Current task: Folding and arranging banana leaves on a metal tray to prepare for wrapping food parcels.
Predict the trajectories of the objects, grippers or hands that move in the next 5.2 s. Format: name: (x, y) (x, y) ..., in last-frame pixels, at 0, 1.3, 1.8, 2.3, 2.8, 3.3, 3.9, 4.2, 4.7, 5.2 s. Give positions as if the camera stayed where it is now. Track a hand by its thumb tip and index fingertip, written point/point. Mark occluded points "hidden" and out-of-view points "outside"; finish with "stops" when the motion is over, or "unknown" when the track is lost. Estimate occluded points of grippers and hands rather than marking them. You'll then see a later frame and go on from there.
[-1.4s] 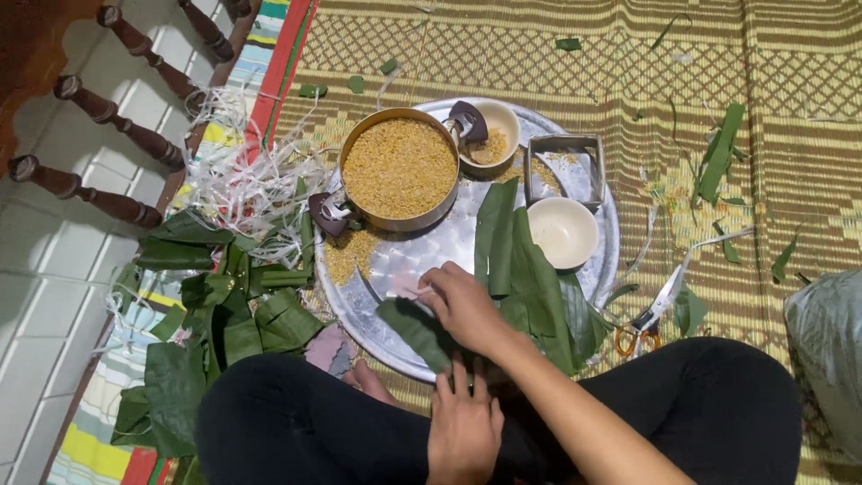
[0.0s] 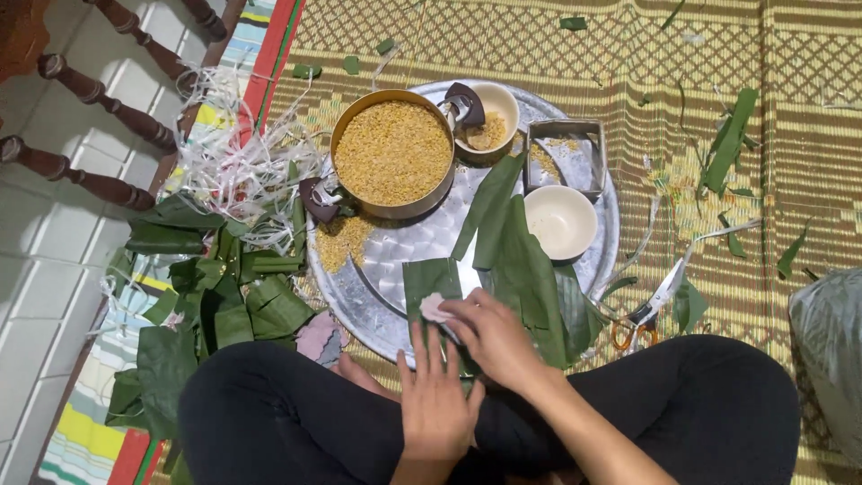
pink and grey wiping cloth: (435, 309) (417, 308) (411, 297) (411, 268) (411, 253) (414, 271) (587, 315) (567, 315) (580, 301) (560, 300)
small banana leaf piece: (434, 294) (433, 294) (433, 290) (428, 305) (425, 303) (423, 312) (448, 315) (463, 266) hidden hidden
left hand: (481, 379)/(442, 338) (478, 388)/(451, 350) (481, 388)/(453, 351) (477, 387)/(453, 353) (472, 389)/(448, 343) (470, 390)/(450, 343) (457, 385)/(457, 355) (481, 348)/(481, 305) (206, 395)/(180, 373) (158, 401)/(150, 409)
right hand: (455, 326)/(446, 311) (437, 325)/(429, 307) (429, 306)/(427, 297) (425, 284)/(425, 275) (424, 262)/(427, 260) (427, 278)/(430, 276) (583, 329)/(591, 316) (572, 326)/(578, 312) (581, 315)/(587, 303) (563, 318)/(569, 305)

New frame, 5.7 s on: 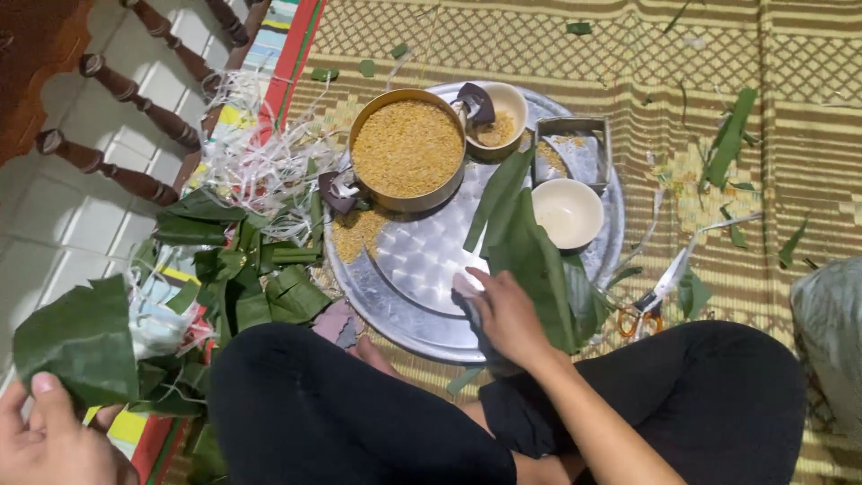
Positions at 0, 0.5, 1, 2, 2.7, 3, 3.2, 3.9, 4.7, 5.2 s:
pink and grey wiping cloth: (466, 284) (507, 281) (477, 278) (443, 279) (445, 263) (444, 271) (449, 282) (449, 259) (447, 258) (458, 264)
dark rectangular banana leaf piece: (78, 344) (397, 276) (466, 299) (456, 304) (454, 302) (455, 302) (458, 301) (455, 306) (455, 306) (458, 298)
left hand: (39, 390)/(30, 376) (384, 312)/(373, 297) (489, 362)/(463, 317) (503, 376)/(475, 334) (501, 377)/(476, 335) (499, 377)/(476, 336) (501, 377)/(476, 335) (470, 378)/(454, 340) unknown
right hand: (480, 299)/(474, 271) (525, 294)/(526, 261) (492, 292)/(488, 280) (459, 290)/(456, 286) (463, 281)/(457, 272) (466, 299)/(459, 283) (473, 317)/(461, 293) (459, 274)/(461, 267) (453, 273)/(458, 270) (470, 281)/(470, 274)

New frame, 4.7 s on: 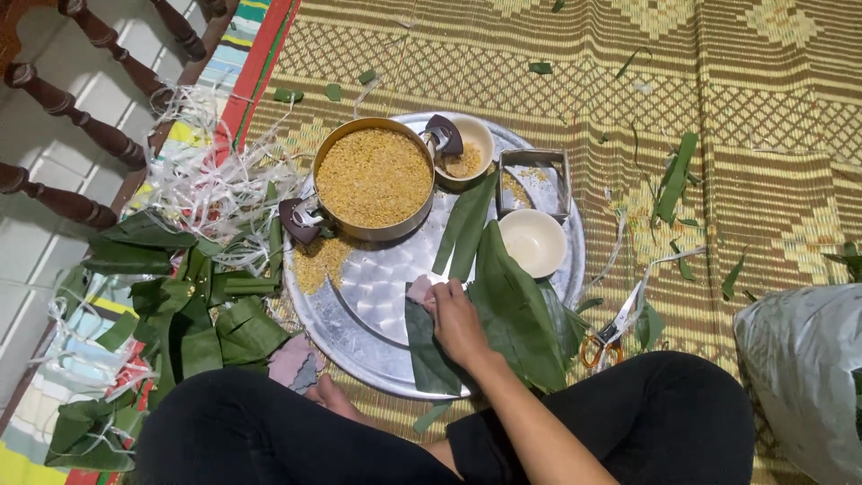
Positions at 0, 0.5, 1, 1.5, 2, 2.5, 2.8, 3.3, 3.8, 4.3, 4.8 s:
pink and grey wiping cloth: (420, 290) (432, 297) (418, 282) (433, 312) (438, 309) (440, 305) (441, 307) (437, 311) stops
long banana leaf piece: hidden hidden hidden hidden (173, 473) (174, 356) (172, 317) (152, 327) stops
folded dark banana leaf: hidden hidden hidden hidden hidden hidden hidden (134, 285) (96, 262) (95, 291) (31, 261)
right hand: (426, 305)/(432, 302) (444, 315)/(444, 307) (432, 302)/(433, 294) (444, 327)/(444, 316) (447, 325)/(448, 315) (451, 324)/(450, 314) (450, 326)/(449, 316) (448, 330)/(449, 320) stops

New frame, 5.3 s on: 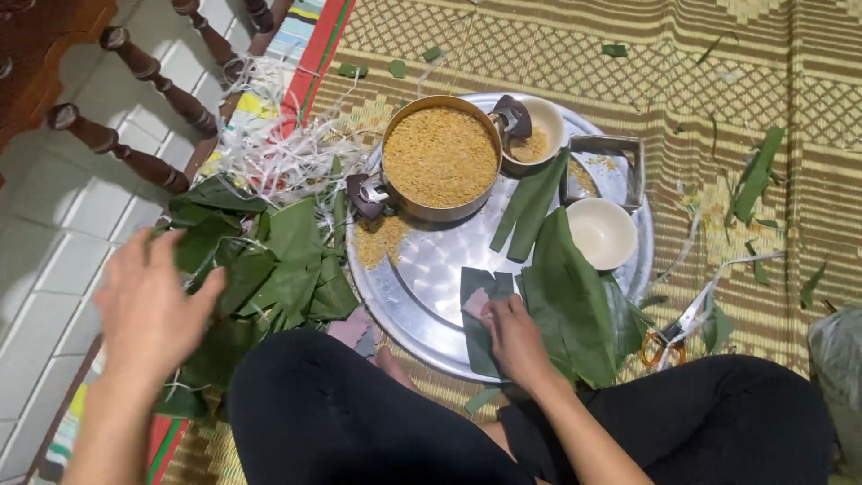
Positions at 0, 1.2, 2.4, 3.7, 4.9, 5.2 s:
pink and grey wiping cloth: (475, 304) (460, 268) (575, 317) (455, 295) (640, 374) (627, 368)
dark rectangular banana leaf piece: (481, 330) (477, 321) (432, 272) (463, 286) (560, 311) (558, 306)
stack of large banana leaves: (568, 296) (568, 296) (568, 296) (568, 296) (578, 280) (581, 276)
left hand: (224, 279)/(185, 238) (511, 395)/(494, 365) (499, 385)/(440, 344) (513, 381)/(487, 350) (573, 384)/(586, 363) (595, 406)/(588, 358)
right hand: (487, 323)/(487, 314) (477, 288)/(472, 275) (580, 332)/(581, 323) (475, 300)/(470, 298) (597, 303)/(592, 313) (593, 334)/(589, 319)

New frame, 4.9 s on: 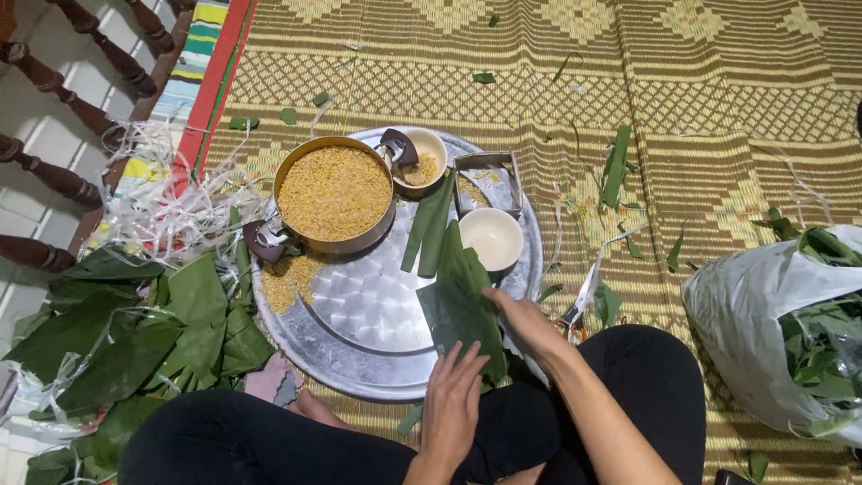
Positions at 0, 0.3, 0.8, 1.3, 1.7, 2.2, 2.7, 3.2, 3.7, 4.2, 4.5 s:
pink and grey wiping cloth: (533, 361) (518, 359) (479, 258) (491, 308) (502, 348) (502, 354) (503, 386) (518, 396) (474, 361) (406, 336) (422, 341)
dark rectangular banana leaf piece: (455, 318) (453, 314) (444, 210) (411, 222) stops
stack of large banana leaves: (471, 286) (470, 281) (479, 167) (456, 187) (457, 194) stops
long banana leaf piece: (121, 366) (121, 366) (121, 366) (121, 366) (133, 328) (68, 301) outside (388, 302) (410, 342) (415, 353) (416, 354)
left hand: (476, 385)/(485, 362) (490, 402)/(478, 357) (226, 353)/(213, 322) (89, 384)/(67, 364) (119, 353)/(121, 344) (8, 268)/(20, 287) outside (359, 287)/(374, 326) (429, 392)/(422, 375) (432, 408)/(414, 364) (436, 401)/(418, 363)
right hand: (483, 304)/(488, 314) (485, 334)/(482, 320) (468, 205)/(475, 205) (432, 243)/(461, 269) (497, 317)/(504, 323) (488, 337)/(485, 320) (487, 390)/(482, 375) (494, 378)/(486, 359) (460, 341)/(464, 301) (431, 360)/(424, 345) (454, 360)/(436, 336)

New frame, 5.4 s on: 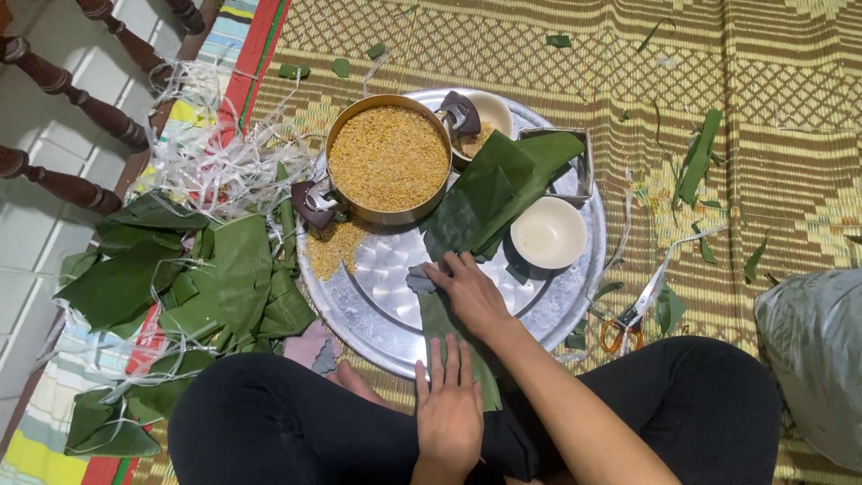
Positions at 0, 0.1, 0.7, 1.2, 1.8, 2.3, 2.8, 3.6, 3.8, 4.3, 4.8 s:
pink and grey wiping cloth: (423, 279) (420, 270) (422, 304) (440, 329) (439, 290) (430, 313) (431, 304) (468, 337) (484, 354) (468, 351) (461, 358)
long banana leaf piece: (451, 327) (451, 324) (443, 326) (441, 309) (445, 325) (445, 315) stops
left hand: (475, 386)/(459, 345) (476, 387)/(459, 344) (480, 387)/(460, 350) (483, 384)/(459, 346) (484, 385)/(459, 344) (487, 384)/(460, 347) (485, 385)/(460, 350) (462, 381)/(461, 362) (444, 349)/(446, 365) (429, 348)/(445, 331) (443, 354)/(448, 343)
right hand: (450, 288)/(424, 267) (445, 277)/(424, 262) (445, 308)/(427, 296) (470, 334)/(447, 318) (465, 299)/(450, 283) (453, 313)/(446, 305) (456, 309)/(450, 301) (478, 318)/(458, 313) (490, 332)/(467, 332) (493, 348)/(483, 326) (496, 349)/(488, 311)

